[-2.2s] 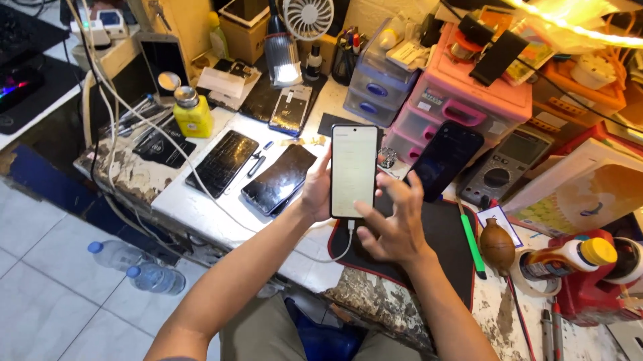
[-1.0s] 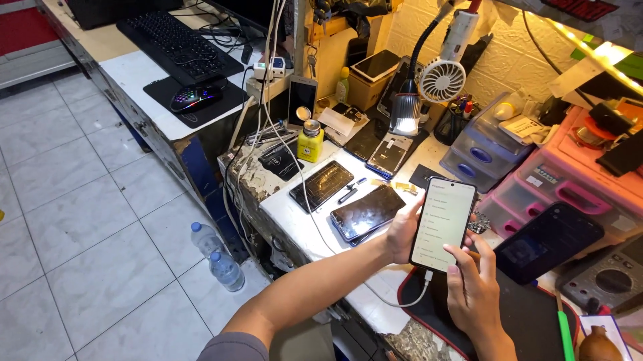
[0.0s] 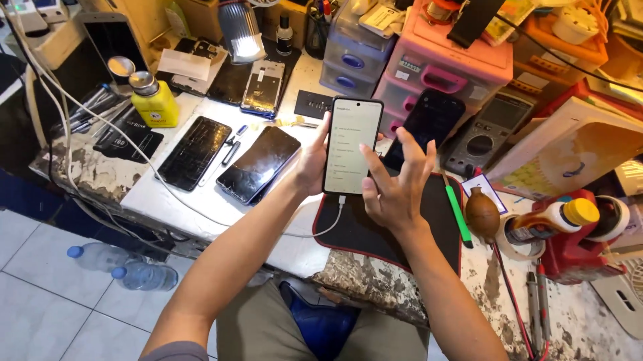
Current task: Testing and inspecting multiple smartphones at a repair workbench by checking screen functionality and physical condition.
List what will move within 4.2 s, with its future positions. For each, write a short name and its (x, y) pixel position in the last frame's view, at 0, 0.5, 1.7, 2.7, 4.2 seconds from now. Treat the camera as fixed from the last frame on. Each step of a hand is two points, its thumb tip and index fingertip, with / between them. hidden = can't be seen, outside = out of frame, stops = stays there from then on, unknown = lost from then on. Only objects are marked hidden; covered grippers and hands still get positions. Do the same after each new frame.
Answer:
right hand: (368, 179)/(363, 147) (363, 187)/(356, 153) (372, 166)/(366, 140) (367, 183)/(361, 153) (364, 183)/(356, 153)

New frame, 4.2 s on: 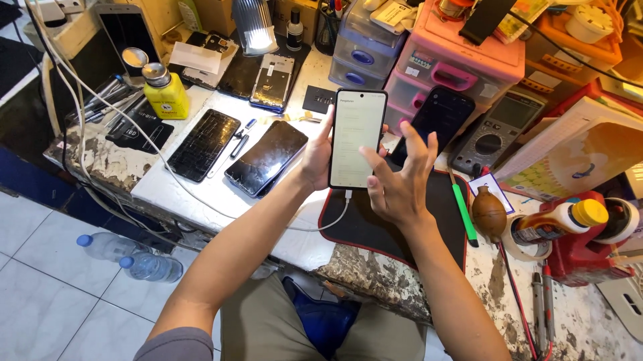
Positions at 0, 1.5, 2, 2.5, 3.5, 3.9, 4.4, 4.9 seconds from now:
left hand: (333, 106)/(382, 124) (318, 105)/(382, 123) stops
right hand: (371, 178)/(363, 149) (360, 200)/(352, 171) (374, 188)/(365, 160) (371, 169)/(365, 135) (367, 179)/(362, 141) (370, 179)/(373, 138) (365, 172)/(362, 140) (369, 172)/(363, 144)

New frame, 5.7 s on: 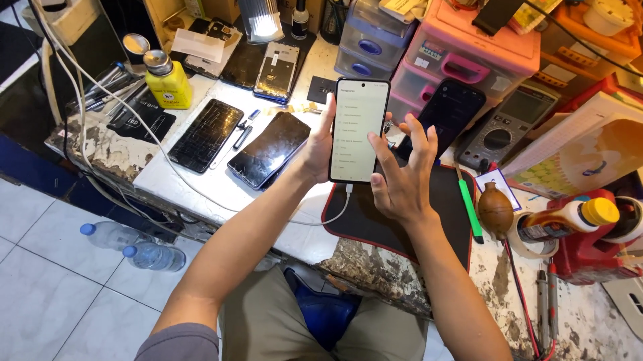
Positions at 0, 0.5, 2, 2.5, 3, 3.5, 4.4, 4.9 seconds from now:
left hand: (330, 98)/(388, 113) (326, 98)/(388, 115) (324, 97)/(387, 115) (324, 95)/(388, 119) (325, 98)/(387, 115) (332, 97)/(388, 114) (332, 99)/(390, 129) (332, 103)/(371, 112)
right hand: (376, 173)/(371, 134) (375, 171)/(369, 134) (367, 188)/(357, 163) (368, 177)/(359, 145) (373, 176)/(369, 141) (382, 165)/(381, 130) (397, 148)/(414, 113) (366, 166)/(375, 133)

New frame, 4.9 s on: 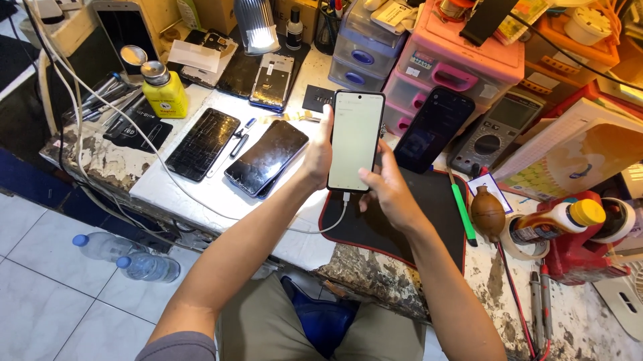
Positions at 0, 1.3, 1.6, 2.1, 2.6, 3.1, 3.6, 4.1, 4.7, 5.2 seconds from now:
black smartphone with lit screen: (356, 141) (382, 135) (383, 135) (379, 135) (378, 136) (378, 136) (379, 138) (356, 141) stops
left hand: (327, 110)/(365, 119) (354, 174)/(375, 114) (355, 174)/(376, 116) (362, 166)/(374, 113) (365, 164)/(378, 114) (364, 161)/(376, 116) (356, 168)/(376, 115) (332, 103)/(387, 121) (330, 108)/(381, 123) (331, 110)/(383, 123)
right hand: (360, 171)/(368, 139) (374, 177)/(391, 135) (374, 173)/(391, 134) (371, 177)/(388, 134) (373, 179)/(388, 133) (374, 177)/(389, 132) (376, 168)/(388, 136) (366, 192)/(363, 143) (362, 186)/(356, 147) (361, 185)/(356, 148)

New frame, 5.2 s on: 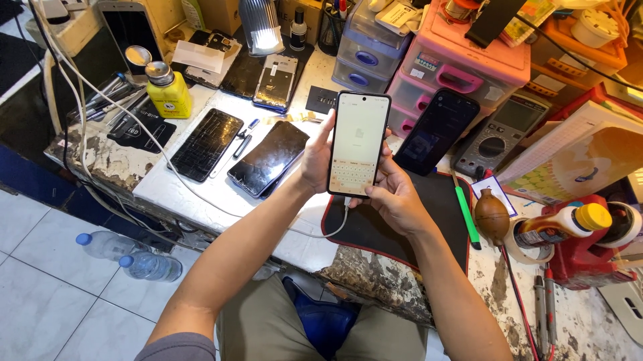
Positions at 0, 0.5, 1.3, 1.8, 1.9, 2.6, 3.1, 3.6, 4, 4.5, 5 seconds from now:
left hand: (335, 112)/(387, 126) (334, 111)/(386, 126) (342, 116)/(348, 116) (326, 108)/(354, 110) (324, 109)/(355, 105) (325, 116)/(349, 103) (324, 114)/(353, 104) (334, 107)/(381, 114) (342, 118)/(378, 121) (342, 117)/(383, 123) (337, 109)/(379, 110)
right hand: (364, 187)/(360, 150) (365, 185)/(361, 150) (361, 192)/(356, 154) (363, 191)/(358, 155) (364, 191)/(359, 154) (364, 184)/(359, 153) (366, 186)/(362, 154) (394, 169)/(396, 137) (382, 170)/(386, 132) (392, 171)/(403, 130) (387, 176)/(389, 141)

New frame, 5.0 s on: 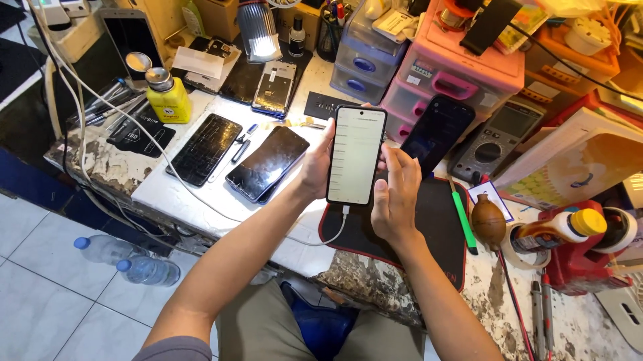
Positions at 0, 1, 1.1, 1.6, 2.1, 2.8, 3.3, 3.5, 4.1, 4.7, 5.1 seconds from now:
left hand: (333, 115)/(374, 117) (333, 114)/(371, 117) (333, 117)/(373, 122) (341, 123)/(378, 135) (335, 124)/(373, 133) (329, 114)/(370, 118) (333, 120)/(372, 124) (334, 118)/(376, 122) (331, 116)/(374, 124) (333, 120)/(372, 124) (325, 112)/(370, 119)
right hand: (382, 182)/(384, 147) (383, 178)/(384, 146) (384, 177)/(385, 145) (355, 160)/(351, 125) (378, 183)/(373, 149) (384, 188)/(377, 154) (386, 189)/(373, 151) (384, 186)/(372, 149) (392, 185)/(386, 150) (391, 183)/(385, 149) (382, 194)/(373, 161)

